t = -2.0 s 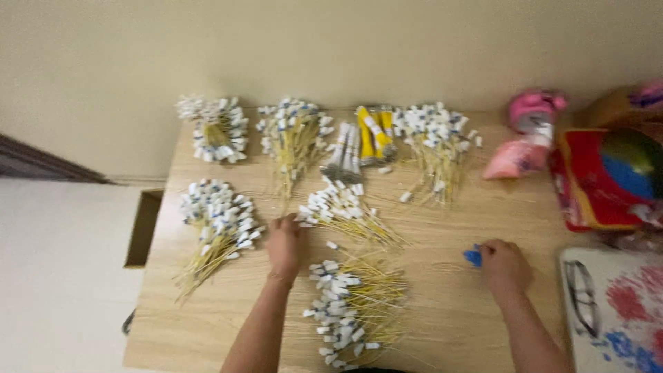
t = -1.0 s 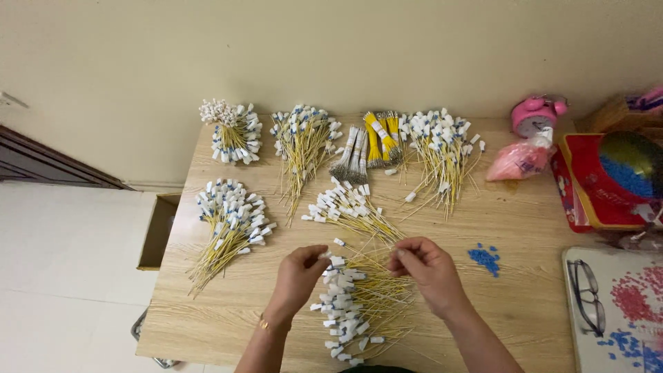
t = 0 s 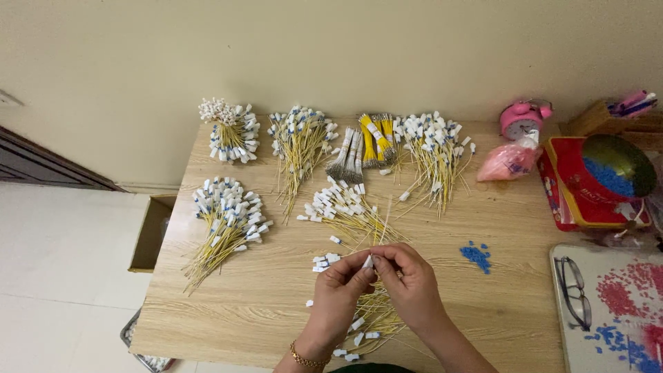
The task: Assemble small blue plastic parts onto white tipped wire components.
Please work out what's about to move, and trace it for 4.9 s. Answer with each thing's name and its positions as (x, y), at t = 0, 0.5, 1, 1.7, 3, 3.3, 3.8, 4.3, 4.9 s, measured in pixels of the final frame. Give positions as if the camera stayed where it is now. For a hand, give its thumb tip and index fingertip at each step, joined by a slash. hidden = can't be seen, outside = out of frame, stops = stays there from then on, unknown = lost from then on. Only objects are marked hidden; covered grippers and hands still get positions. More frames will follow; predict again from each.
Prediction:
white-tipped yellow wire: (381, 236) (387, 238) (387, 240) (354, 262) hidden hidden hidden hidden hidden
white-tipped yellow wire: hidden hidden hidden hidden (383, 228) (398, 232) (398, 231) (395, 237) (384, 236)
small blue plastic part: hidden hidden hidden hidden (444, 236) (402, 246) (398, 252) (390, 259) (381, 258)
left hand: (371, 272)/(375, 259) (372, 274)/(377, 259) (373, 271)/(377, 257) (319, 245)/(321, 238) (359, 243)/(359, 230) (371, 256)/(370, 241) (374, 261)/(374, 246) (369, 261)/(371, 250) (375, 268)/(374, 262)
right hand: (376, 264)/(371, 255) (380, 266)/(374, 258) (378, 267)/(371, 255) (451, 265)/(450, 252) (446, 239)/(446, 231) (407, 248)/(399, 240) (404, 256)/(394, 244) (397, 263)/(386, 251) (390, 265)/(383, 256)

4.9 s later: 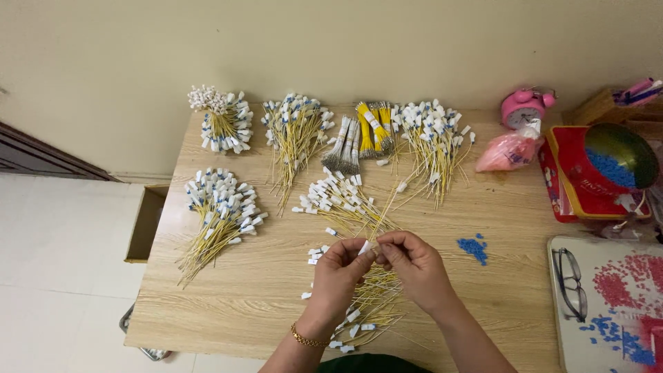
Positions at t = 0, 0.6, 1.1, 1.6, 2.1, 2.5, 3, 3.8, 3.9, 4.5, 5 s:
white-tipped yellow wire: (379, 223) (388, 227) (390, 225) (356, 263) hidden hidden hidden hidden hidden hidden hidden
white-tipped yellow wire: hidden hidden hidden hidden hidden (358, 211) (372, 193) (379, 222) stops
small blue plastic part: hidden hidden hidden (486, 241) (477, 242) (467, 236) (412, 224) (375, 242) (376, 241) (374, 248) (372, 245)
left hand: (371, 255)/(369, 249) (375, 261)/(376, 249) (370, 254)/(373, 245) (348, 263)/(346, 251) (350, 214)/(351, 207) (350, 216)/(352, 211) (361, 221)/(359, 213) (354, 250)/(352, 231) (359, 253)/(360, 238) (374, 263)/(377, 250) (368, 253)/(373, 244)
right hand: (385, 252)/(378, 243) (382, 253)/(374, 245) (379, 260)/(371, 241) (487, 240)/(493, 242) (480, 239)/(485, 244) (478, 232)/(476, 225) (419, 223)/(410, 216) (380, 250)/(376, 237) (380, 249)/(375, 240) (379, 253)/(374, 247) (375, 259)/(368, 246)

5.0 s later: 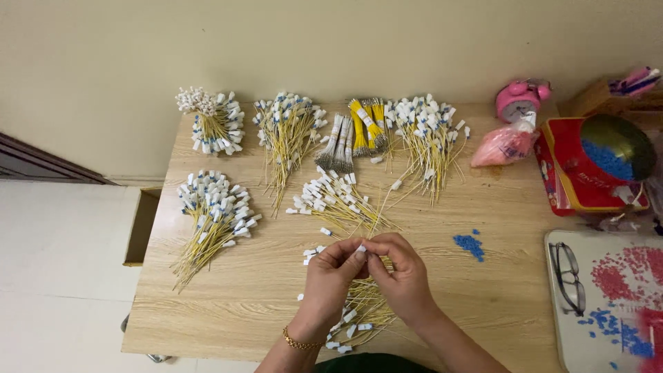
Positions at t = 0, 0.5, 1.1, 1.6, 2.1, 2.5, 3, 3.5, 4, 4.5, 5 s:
white-tipped yellow wire: (376, 222) (351, 252) hidden hidden hidden hidden hidden hidden hidden hidden hidden
white-tipped yellow wire: hidden hidden hidden (364, 214) (371, 212) (386, 226) (391, 229) (390, 232) (389, 232) (375, 262) hidden
small blue plastic part: hidden hidden (488, 266) (483, 261) (398, 239) (388, 247) (376, 250) (377, 253) (375, 252) hidden hidden
left hand: (362, 255)/(367, 246) (334, 257)/(334, 247) (366, 221)/(368, 217) (362, 220)/(361, 219) (361, 244)/(364, 234) (369, 262)/(371, 249) (374, 267)/(374, 252) (379, 270)/(379, 255) (375, 264)/(378, 252) (354, 271)/(356, 262) (312, 226)/(313, 218)
right hand: (368, 260)/(361, 248) (470, 265)/(473, 256) (484, 274)/(492, 273) (483, 267)/(486, 266) (399, 246)/(396, 233) (391, 260)/(397, 255) (378, 260)/(379, 251) (382, 259)/(383, 255) (380, 259)/(371, 254) (382, 270)/(377, 264) (487, 277)/(489, 272)

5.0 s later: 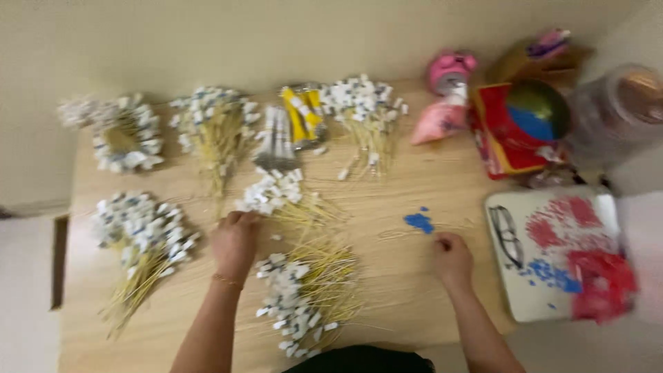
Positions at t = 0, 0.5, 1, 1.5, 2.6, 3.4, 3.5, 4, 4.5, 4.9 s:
white-tipped yellow wire: hidden (276, 216) (282, 217) (285, 216) (334, 224) hidden hidden hidden hidden hidden
white-tipped yellow wire: hidden hidden hidden hidden (245, 234) (256, 227) (256, 227) (258, 231) (302, 222) (312, 224)
small blue plastic part: hidden hidden (417, 227) (416, 222) (312, 242) hidden hidden hidden hidden hidden
small blue plastic part: hidden hidden hidden hidden hidden hidden hidden (423, 218) (315, 240) (311, 248)
left hand: (256, 227)/(256, 218) (267, 223)/(263, 213) (271, 222)/(271, 217) (261, 235)/(262, 220) (306, 254)/(309, 241) (235, 241)/(229, 221) (239, 233)/(243, 226) (240, 246)/(241, 234) (294, 250)/(300, 236) (312, 264)/(314, 246)
right hand: (435, 244)/(437, 238) (424, 242)/(425, 233) (414, 234)/(421, 232) (416, 227)/(421, 225) (314, 261)/(308, 240) (444, 241)/(449, 234) (440, 235)/(445, 230) (424, 224)/(425, 221) (318, 249)/(314, 239) (315, 250)/(311, 244)

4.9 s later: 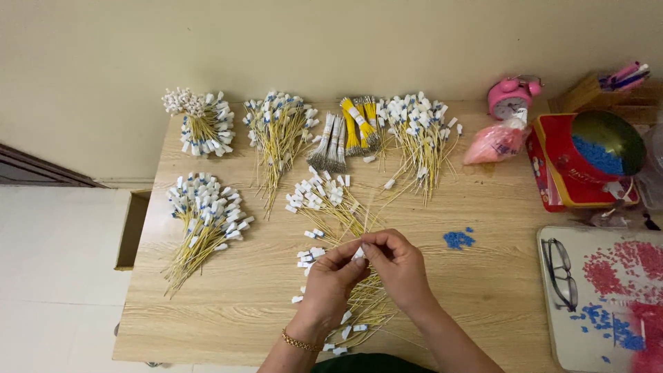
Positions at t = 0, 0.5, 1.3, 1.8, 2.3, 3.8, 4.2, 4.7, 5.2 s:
white-tipped yellow wire: (366, 225) (370, 225) (364, 262) hidden hidden hidden hidden hidden hidden
white-tipped yellow wire: hidden hidden hidden hidden (313, 214) (365, 239) (364, 234) (365, 234) (362, 210)
small blue plastic part: hidden hidden hidden hidden hidden hidden hidden (440, 239) (347, 242)
left hand: (361, 263)/(364, 246) (359, 262)/(362, 247) (344, 272)/(348, 262) (302, 212)/(302, 202) (302, 216)/(299, 210) (338, 253)/(344, 247) (339, 254)/(341, 245) (343, 258)/(347, 248) (339, 250)/(345, 235)
right hand: (366, 250)/(362, 243) (366, 257)/(360, 247) (369, 289)/(358, 262) (486, 335)/(479, 327) unknown

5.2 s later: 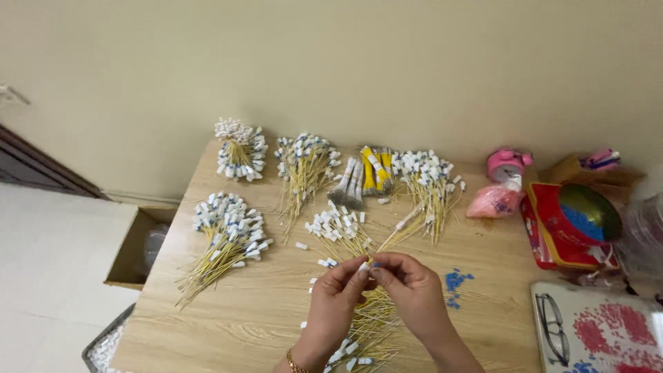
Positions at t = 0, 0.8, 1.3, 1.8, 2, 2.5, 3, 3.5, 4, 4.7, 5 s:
white-tipped yellow wire: (388, 241) (387, 243) (383, 292) hidden hidden hidden hidden hidden hidden hidden hidden
white-tipped yellow wire: (317, 251) (317, 251) (317, 251) (320, 247) (321, 245) (352, 255) (361, 249) (394, 242) (398, 248) (397, 256) (387, 294)
small blue plastic part: hidden (450, 312) (450, 312) (450, 312) (450, 312) (454, 317) (438, 296) (384, 263) (386, 267) (378, 274) hidden
left hand: (365, 275)/(369, 263) (367, 277)/(373, 264) (361, 297)/(364, 292) (309, 253)/(313, 245) (312, 245)/(313, 241) (336, 257)/(340, 246) (343, 253)/(344, 243) (365, 269)/(376, 260) (379, 280)/(389, 269) (371, 282)/(379, 275) (349, 300)/(350, 290)
right hand: (377, 275)/(375, 262) (375, 283)/(367, 260) (397, 324)/(396, 302) (468, 340)/(472, 332) (455, 325)/(460, 323) (451, 320)/(452, 319) (439, 301)/(437, 294) (387, 271)/(386, 261) (390, 274)/(387, 264) (377, 286)/(374, 273) (386, 322)/(385, 303)

